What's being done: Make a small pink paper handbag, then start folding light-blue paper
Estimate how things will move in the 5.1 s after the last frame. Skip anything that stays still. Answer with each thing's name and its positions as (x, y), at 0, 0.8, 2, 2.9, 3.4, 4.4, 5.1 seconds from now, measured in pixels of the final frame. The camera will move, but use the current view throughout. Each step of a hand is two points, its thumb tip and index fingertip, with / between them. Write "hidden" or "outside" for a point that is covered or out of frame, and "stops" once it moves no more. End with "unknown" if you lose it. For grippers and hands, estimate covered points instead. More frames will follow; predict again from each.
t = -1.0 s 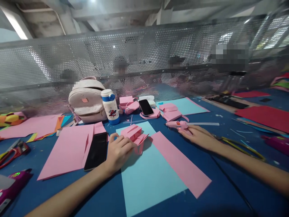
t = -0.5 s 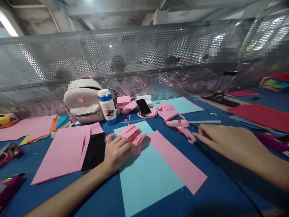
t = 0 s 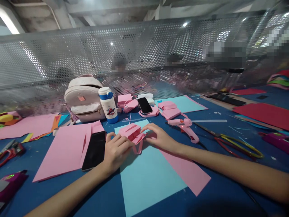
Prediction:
left hand: (132, 141)/(134, 146) (135, 140)/(136, 144) (136, 140)/(136, 143) (137, 141)/(137, 145) (137, 142)/(138, 144) (138, 143)/(139, 145) (140, 143)/(140, 144)
right hand: (144, 138)/(142, 133) (145, 136)/(145, 137) (145, 138)/(145, 139) (145, 140)/(145, 140) (145, 142)/(146, 141) stops

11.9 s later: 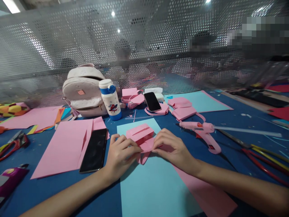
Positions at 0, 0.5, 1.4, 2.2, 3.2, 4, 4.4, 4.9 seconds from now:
right hand: (151, 150)/(155, 152) (152, 146)/(154, 147) (153, 143)/(155, 145) (153, 142)/(154, 143) (157, 137)/(154, 140) (157, 136)/(152, 138) (157, 137)/(152, 138) (156, 136)/(156, 134)

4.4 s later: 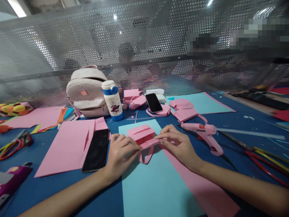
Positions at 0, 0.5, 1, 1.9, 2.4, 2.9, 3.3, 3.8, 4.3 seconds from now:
right hand: (159, 138)/(154, 139) (158, 137)/(158, 135) (159, 138)/(163, 136) (161, 137)/(159, 133) (161, 137)/(157, 134) (158, 137)/(158, 134) (157, 139)/(157, 135) stops

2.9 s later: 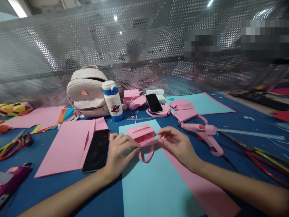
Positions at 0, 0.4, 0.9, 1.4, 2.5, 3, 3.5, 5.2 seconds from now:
right hand: (159, 138)/(158, 134) (157, 139)/(157, 135) (157, 140)/(156, 135) (156, 140)/(156, 137) (167, 133)/(164, 139) (162, 136)/(160, 139) (160, 145)/(163, 145) outside

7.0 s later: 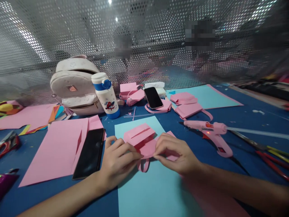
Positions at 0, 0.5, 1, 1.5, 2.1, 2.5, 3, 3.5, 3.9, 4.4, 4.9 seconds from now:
left hand: (140, 153)/(142, 157) (144, 153)/(143, 156) (141, 155)/(143, 160) (143, 156)/(142, 160) (144, 156)/(143, 160) (143, 157)/(142, 164) (145, 157)/(143, 163) (148, 158)/(146, 161) (148, 159)/(148, 164) (148, 160)/(149, 166) (148, 160)/(148, 163)
right hand: (154, 154)/(157, 158) (153, 154)/(156, 159) (153, 155)/(157, 160) (153, 156)/(157, 161) (153, 157)/(157, 162) (153, 157)/(156, 163) (153, 157)/(157, 163) (154, 158)/(156, 163) (153, 159)/(157, 164) stops

